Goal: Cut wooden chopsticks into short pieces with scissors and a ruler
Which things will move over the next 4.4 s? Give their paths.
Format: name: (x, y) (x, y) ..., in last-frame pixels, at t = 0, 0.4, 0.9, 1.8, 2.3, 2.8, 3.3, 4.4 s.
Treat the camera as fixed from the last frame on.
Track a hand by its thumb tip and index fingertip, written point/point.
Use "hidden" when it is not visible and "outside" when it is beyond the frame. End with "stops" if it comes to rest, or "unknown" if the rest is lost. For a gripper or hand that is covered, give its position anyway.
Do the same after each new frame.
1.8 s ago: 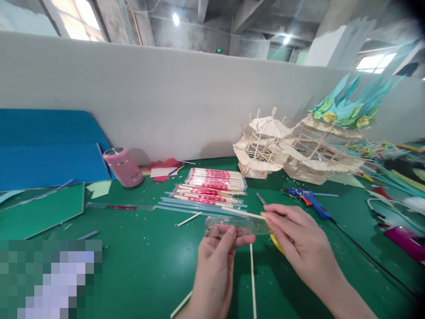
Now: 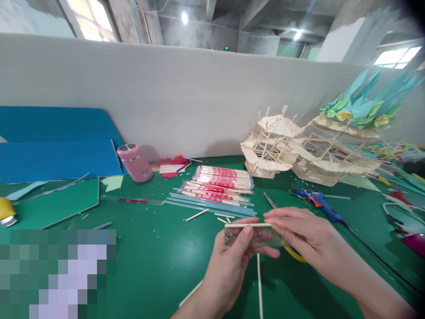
clear plastic ruler: (255, 237) (253, 234) (254, 230) (252, 228) (252, 229) (250, 229) (249, 230) (247, 232)
wooden chopstick: (252, 225) (251, 223) (257, 216) (252, 217) (251, 218) (249, 219) (247, 219) (245, 223)
left hand: (251, 227)/(260, 221) (249, 222)/(257, 219) (254, 226)/(259, 219) (259, 228)/(261, 218) (258, 227)/(258, 217) (255, 230)/(252, 218) (254, 227)/(257, 219) (247, 223)/(252, 214)
right hand: (279, 229)/(264, 227) (277, 229)/(264, 229) (288, 223)/(272, 216) (282, 222)/(267, 218) (282, 223)/(265, 218) (280, 223)/(263, 217) (280, 227)/(264, 219) (275, 229)/(259, 220)

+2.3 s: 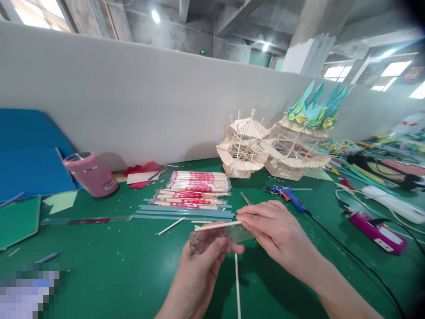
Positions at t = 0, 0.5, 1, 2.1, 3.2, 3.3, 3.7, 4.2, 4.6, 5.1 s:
wooden chopstick: (222, 225) (220, 226) (219, 226) (216, 231) (214, 228) stops
left hand: (228, 234)/(229, 223) (225, 237)/(223, 225) (224, 234)/(227, 225) (217, 231)/(223, 221) (218, 230)/(221, 219) (219, 229)/(221, 217) (224, 234)/(222, 217) (224, 235)/(219, 225) stops
right hand: (251, 225)/(236, 222) (249, 226)/(234, 222) (250, 230)/(235, 224) (246, 233)/(230, 226) (244, 228)/(228, 223) stops

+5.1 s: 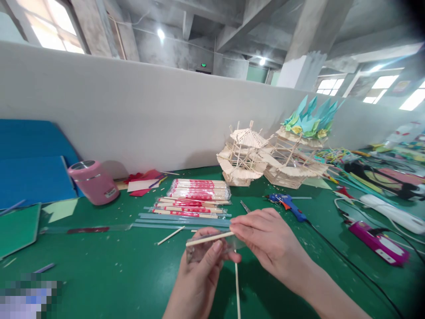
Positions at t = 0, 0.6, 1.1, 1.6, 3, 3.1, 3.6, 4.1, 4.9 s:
clear plastic ruler: (217, 246) (219, 239) (222, 236) (216, 239) (214, 242) (214, 242) (214, 240) (213, 242) (215, 244)
wooden chopstick: (214, 237) (217, 229) (226, 215) (215, 228) (213, 230) (213, 230) (213, 227) (211, 231) (212, 231)
left hand: (223, 242)/(220, 233) (224, 234)/(222, 223) (221, 236)/(218, 227) (221, 237)/(218, 230) (219, 235)/(216, 224) (219, 235)/(216, 225) (221, 235)/(220, 223) (219, 236)/(221, 225) (216, 234)/(221, 225)
right hand: (244, 236)/(229, 232) (249, 228)/(234, 224) (260, 220)/(244, 211) (248, 228)/(233, 223) (241, 231)/(229, 226) (240, 230)/(229, 227) (241, 228)/(230, 224) (239, 231)/(227, 227) (238, 232)/(226, 229)

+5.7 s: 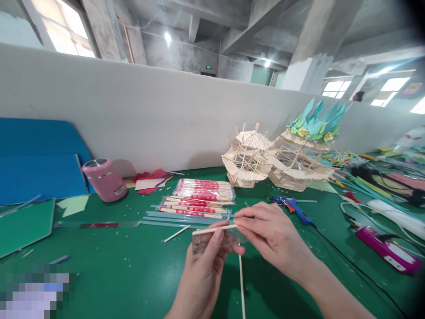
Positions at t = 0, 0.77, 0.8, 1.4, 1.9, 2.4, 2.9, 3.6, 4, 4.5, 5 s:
clear plastic ruler: (223, 240) (227, 239) (227, 239) (227, 239) (228, 239) (228, 239) (229, 237) (228, 238) (228, 238) (218, 262) (199, 278)
wooden chopstick: (220, 229) (221, 228) (221, 228) (221, 229) (220, 229) (221, 229) (220, 228) (220, 228) (221, 227) (235, 222) (221, 243)
left hand: (224, 230)/(228, 223) (225, 231)/(228, 222) (225, 231)/(228, 222) (225, 230)/(229, 222) (226, 231)/(229, 222) (225, 231)/(229, 223) (224, 231)/(229, 221) (224, 232)/(229, 224) (226, 231)/(229, 224) (208, 245)/(208, 244) (177, 278)/(166, 255)
right hand: (243, 228)/(232, 225) (243, 228)/(232, 225) (244, 228)/(232, 225) (243, 229)/(233, 225) (244, 228)/(233, 225) (243, 228)/(233, 226) (243, 229)/(235, 225) (243, 228)/(234, 226) (243, 228)/(234, 226) (255, 227)/(247, 224) (239, 245)/(232, 245)

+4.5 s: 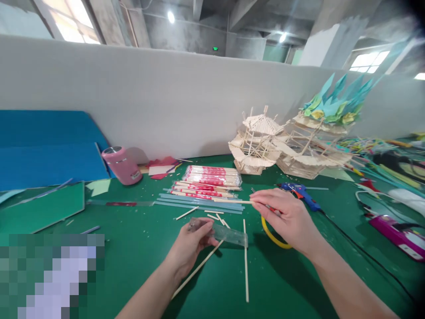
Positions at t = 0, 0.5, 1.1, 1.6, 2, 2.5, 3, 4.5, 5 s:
clear plastic ruler: (220, 233) (203, 244) (203, 244) (203, 244) (203, 244) (203, 244) (203, 244) (210, 236) (217, 219)
wooden chopstick: (238, 202) (225, 220) (218, 238) (219, 238) (226, 228) (221, 221) (206, 221) (201, 213) (220, 270)
wooden chopstick: (199, 268) (199, 268) (199, 268) (199, 268) (199, 268) (199, 268) (199, 268) (199, 268) (210, 254)
left hand: (213, 222)/(213, 222) (187, 247)/(177, 229) (213, 246)/(221, 236) (211, 246)/(221, 239) (202, 237)/(214, 234) (204, 231)/(211, 230) (209, 223)/(209, 222) (192, 219)/(196, 225) (206, 277)/(221, 267)
right hand: (258, 206)/(249, 204) (242, 222)/(235, 223) (226, 242)/(217, 238) (224, 240)/(216, 236) (256, 220)/(248, 205) (253, 228)/(253, 208) (241, 226)/(239, 220) (236, 243)/(226, 232) (242, 229)/(237, 225)

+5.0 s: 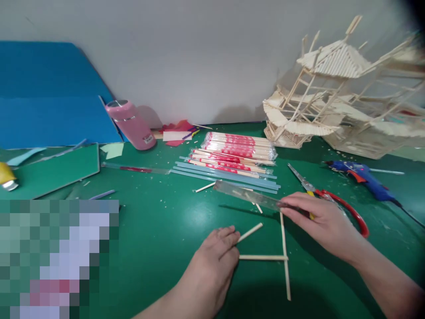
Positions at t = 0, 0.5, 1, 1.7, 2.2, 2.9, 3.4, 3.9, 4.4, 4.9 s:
clear plastic ruler: (249, 196) (242, 220) (236, 237) stops
wooden chopstick: (254, 258) outside (234, 218) (231, 219) (222, 222) (220, 222) (221, 225) (222, 226) (222, 226) (227, 223)
wooden chopstick: (240, 238) (245, 298) (246, 315) hidden hidden hidden hidden hidden hidden hidden
left hand: (235, 263)/(255, 254) (256, 302)/(267, 277) (222, 220)/(226, 230) (225, 219)/(226, 225) (195, 227)/(200, 228) (190, 230)/(198, 234) (191, 232)/(199, 235) (196, 242)/(203, 233) (196, 242)/(202, 237) (197, 242)/(202, 233)
right hand: (283, 212)/(274, 206) (278, 224)/(271, 226) (264, 226)/(252, 222) (244, 218)/(237, 219) (244, 217)/(236, 219) (242, 216)/(240, 220) (247, 221)/(241, 223) (253, 221)/(244, 224) (252, 222)/(245, 225) (265, 205)/(256, 209)

